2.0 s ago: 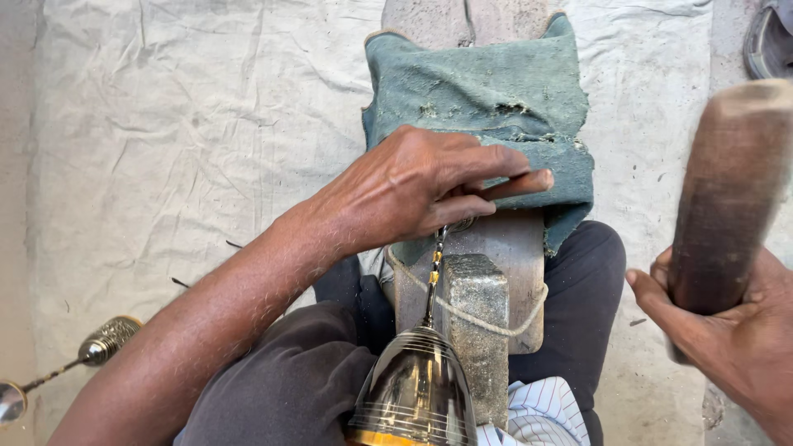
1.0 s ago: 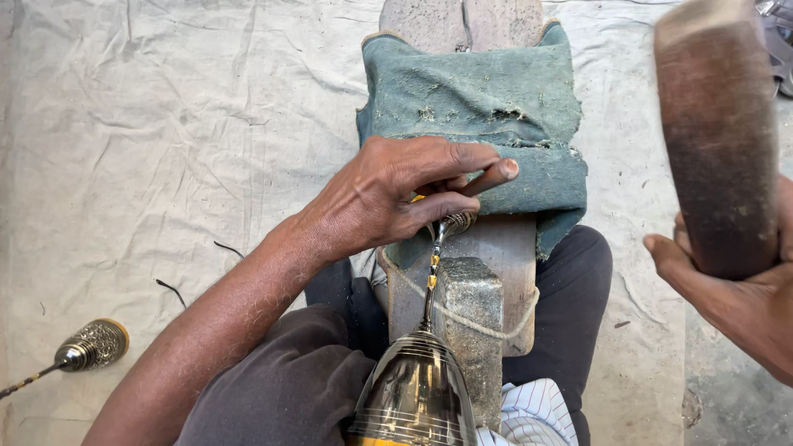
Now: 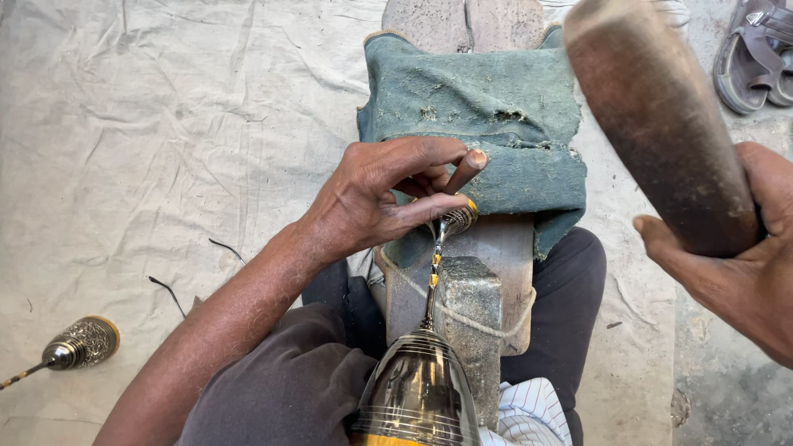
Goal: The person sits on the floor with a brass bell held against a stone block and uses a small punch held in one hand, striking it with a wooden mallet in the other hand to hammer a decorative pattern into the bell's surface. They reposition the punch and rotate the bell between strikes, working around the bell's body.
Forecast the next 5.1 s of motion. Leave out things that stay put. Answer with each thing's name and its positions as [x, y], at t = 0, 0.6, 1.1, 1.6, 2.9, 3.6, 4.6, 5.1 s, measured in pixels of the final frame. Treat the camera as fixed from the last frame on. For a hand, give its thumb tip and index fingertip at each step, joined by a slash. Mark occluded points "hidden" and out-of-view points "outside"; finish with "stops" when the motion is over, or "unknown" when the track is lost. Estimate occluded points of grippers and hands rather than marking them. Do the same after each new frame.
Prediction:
black and gold brass goblet: [424, 351] [424, 351] [424, 351] [385, 342] [369, 331] [351, 326] [389, 315] [410, 299]
wooden mallet: [669, 136] [572, 147] [569, 213] [559, 341] [467, 294] [453, 292] [620, 303] [560, 301]
brown metal punch: [462, 175] [436, 180] [392, 191] [401, 280] [404, 253] [422, 242] [506, 211] [507, 228]
left hand: [459, 210]/[472, 153] [436, 211]/[438, 163] [402, 228]/[403, 178] [392, 312]/[423, 281] [395, 274]/[409, 261] [398, 256]/[404, 251] [484, 228]/[507, 211] [517, 235]/[508, 224]
right hand: [649, 241]/[670, 204] [629, 234]/[643, 206] [564, 308]/[584, 277] [527, 410]/[496, 422] [413, 372]/[422, 342] [406, 374]/[412, 339] [549, 351]/[577, 300] [511, 335]/[536, 319]

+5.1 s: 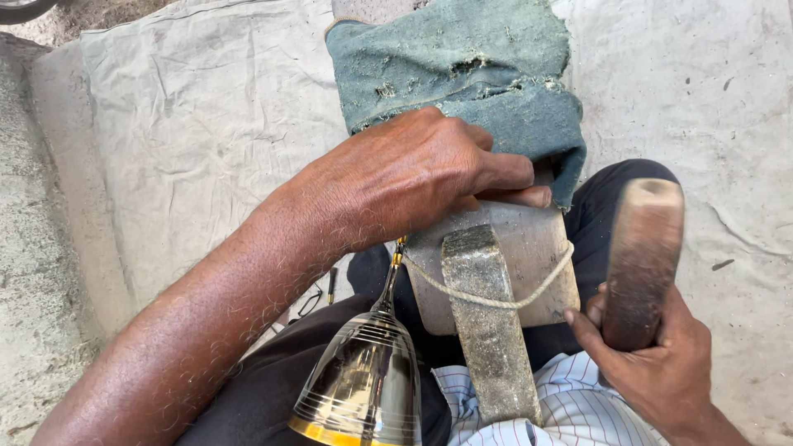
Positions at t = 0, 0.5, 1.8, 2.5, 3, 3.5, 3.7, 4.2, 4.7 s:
wooden mallet: [641, 270] [651, 275] [682, 253] [748, 246] [789, 211] [671, 172] [668, 165] [767, 104] outside
brown metal punch: [514, 196] [520, 202] [507, 179] [515, 155] [508, 150] [494, 147] [480, 140] [475, 127] [465, 122]
left hand: [526, 202]/[517, 188] [513, 204]/[541, 188] [490, 183]/[517, 166] [485, 170]/[529, 130] [481, 172]/[524, 124] [478, 174]/[512, 119] [473, 168]/[495, 112] [469, 168]/[485, 99] [461, 161]/[477, 91]
right hand: [577, 322]/[610, 297] [572, 309]/[609, 294] [597, 271]/[604, 251] [630, 256]/[657, 248] [647, 244]/[690, 232] [669, 247]/[716, 233] [665, 237]/[708, 227] [721, 228]/[753, 208] [721, 202]/[781, 196]

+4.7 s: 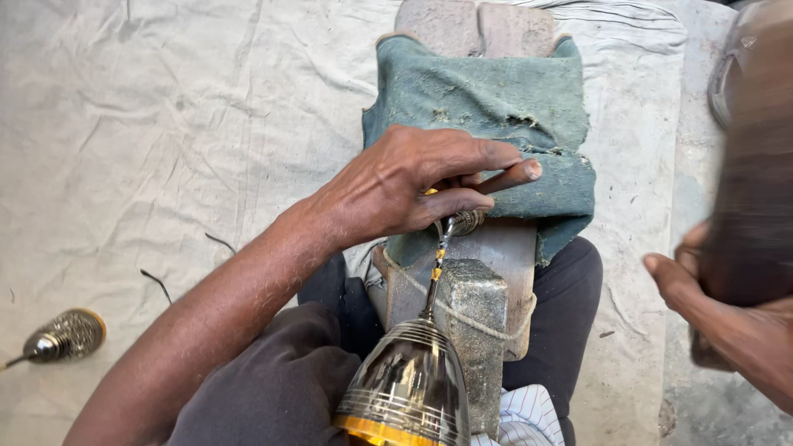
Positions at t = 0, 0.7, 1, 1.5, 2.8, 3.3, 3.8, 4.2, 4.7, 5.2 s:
black and gold brass goblet: [419, 341] [419, 341] [419, 341] [419, 341] [419, 341] [448, 415] [476, 249] [483, 236] stops
wooden mallet: [753, 198] [769, 142] outside [783, 92] [591, 331] hidden hidden hidden hidden hidden
brown metal punch: [503, 180] [484, 167] [483, 163] [477, 160] [368, 240] hidden hidden hidden hidden hidden
white rope loop: [471, 323] [471, 323] [471, 323] [471, 323] [471, 323] [471, 323] [465, 322] [498, 257] [463, 202] [453, 190]
left hand: [485, 210]/[526, 159] [476, 204]/[499, 149] [476, 200]/[492, 139] [474, 201]/[484, 134] [370, 260]/[397, 247] [467, 370]/[491, 350] [487, 208]/[511, 189] [448, 273]/[466, 251] [375, 203]/[375, 193] [333, 190]/[356, 168]
right hand: [638, 281]/[674, 284] [682, 241]/[714, 232] [667, 251]/[698, 250] [694, 223]/[728, 198] [574, 359]/[599, 338] [498, 388]/[508, 354] [482, 337]/[484, 312] [511, 235]/[530, 191] [495, 272]/[505, 253] [491, 256]/[490, 241]

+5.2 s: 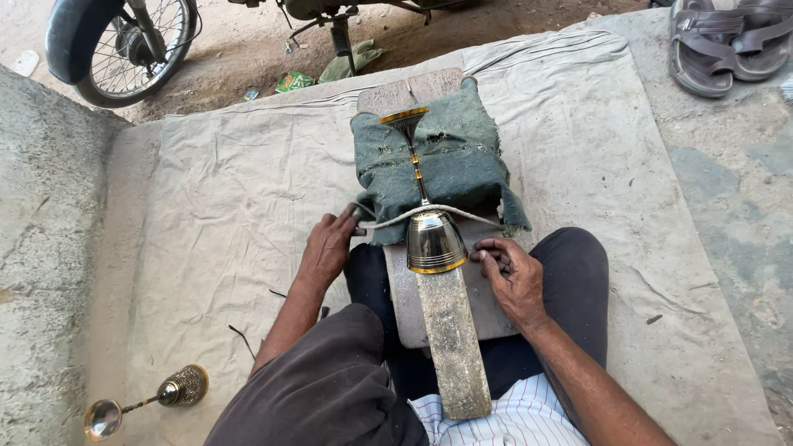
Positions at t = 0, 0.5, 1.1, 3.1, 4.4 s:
dark punch with brass band: [323, 324] [323, 324] [323, 324] [178, 295] [386, 302]
left hand: [351, 230]/[365, 212] [374, 270]/[378, 250] [381, 376]/[373, 377] [188, 286]/[179, 279] [370, 296]/[376, 279]
right hand: [483, 255]/[481, 244] [487, 244]/[484, 234] [527, 250]/[526, 241] outside/[656, 445] [562, 311]/[542, 317]

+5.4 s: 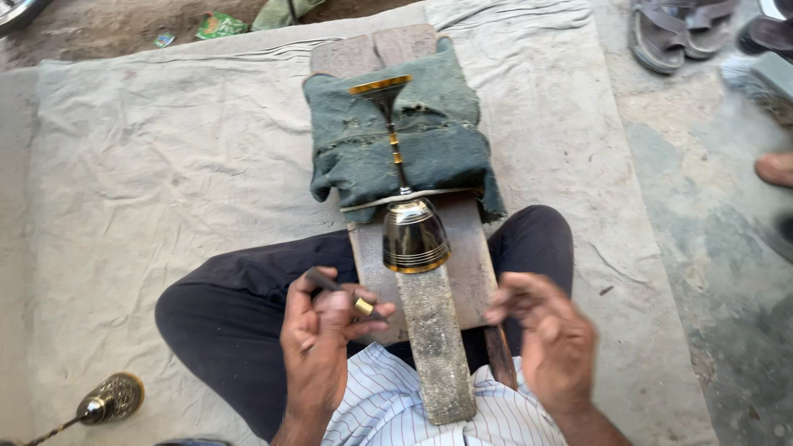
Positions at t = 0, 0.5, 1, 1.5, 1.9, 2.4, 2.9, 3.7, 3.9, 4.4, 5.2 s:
black and gold brass goblet: [410, 213] [410, 213] [410, 213] [410, 213] [410, 211] [411, 198] [405, 235] stops
wooden mallet: [498, 351] [498, 351] [573, 296] [567, 276] [547, 293] [520, 315] [520, 315] [593, 301] [658, 358] [627, 267] [626, 257]
dark punch with brass band: [344, 294] [371, 213] [434, 201] [365, 179] [329, 226] [324, 247] [360, 218] [366, 215] [387, 202] [433, 194] [488, 219]
left hand: [336, 295]/[335, 272] [394, 242]/[379, 199] [435, 232]/[440, 190] [384, 214]/[378, 179] [347, 240]/[342, 218] [345, 262]/[340, 242] [373, 231]/[372, 211] [392, 241]/[384, 206] [404, 234]/[398, 195] [434, 226]/[434, 195] [452, 228]/[492, 196]
right hand: [531, 311]/[512, 293] [452, 221]/[455, 224] [537, 320]/[545, 295] [539, 299]/[546, 283] [414, 282]/[443, 224] [418, 281]/[391, 234] [515, 234]/[567, 200] [620, 318]/[640, 309] [681, 361]/[684, 328] [583, 301]/[611, 273] [590, 273]/[601, 251]

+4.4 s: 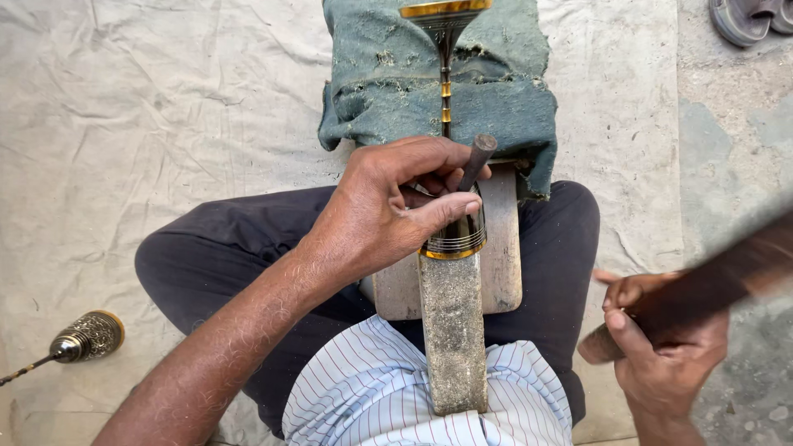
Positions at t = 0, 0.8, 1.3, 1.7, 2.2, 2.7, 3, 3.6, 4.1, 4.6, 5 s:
wooden mallet: [700, 291] [711, 285] [743, 83] [625, 140] [716, 286] [692, 270] [660, 109] outside [727, 312] [675, 367] [679, 318]
dark punch with brass band: [473, 168] [537, 209] [458, 176] [456, 184] [533, 198] [439, 172] [440, 168] [515, 185] [546, 246] [533, 281] [522, 218]
left hand: [469, 208]/[474, 170] [489, 212]/[548, 181] [471, 200]/[461, 154] [471, 202]/[452, 164] [503, 222]/[537, 186] [460, 205]/[441, 155] [463, 206]/[435, 156] [492, 220]/[500, 170] [502, 229]/[536, 224] [499, 259]/[554, 264] [490, 238]/[537, 197]
right hand: [621, 311]/[659, 285] [635, 281]/[658, 261] [742, 123]/[733, 111] [755, 145]/[741, 129] [618, 299]/[654, 289] [642, 286]/[674, 209] [670, 197]/[705, 156] [697, 244]/[745, 219] [627, 328]/[653, 332] [581, 327]/[622, 334] [589, 343]/[625, 319]

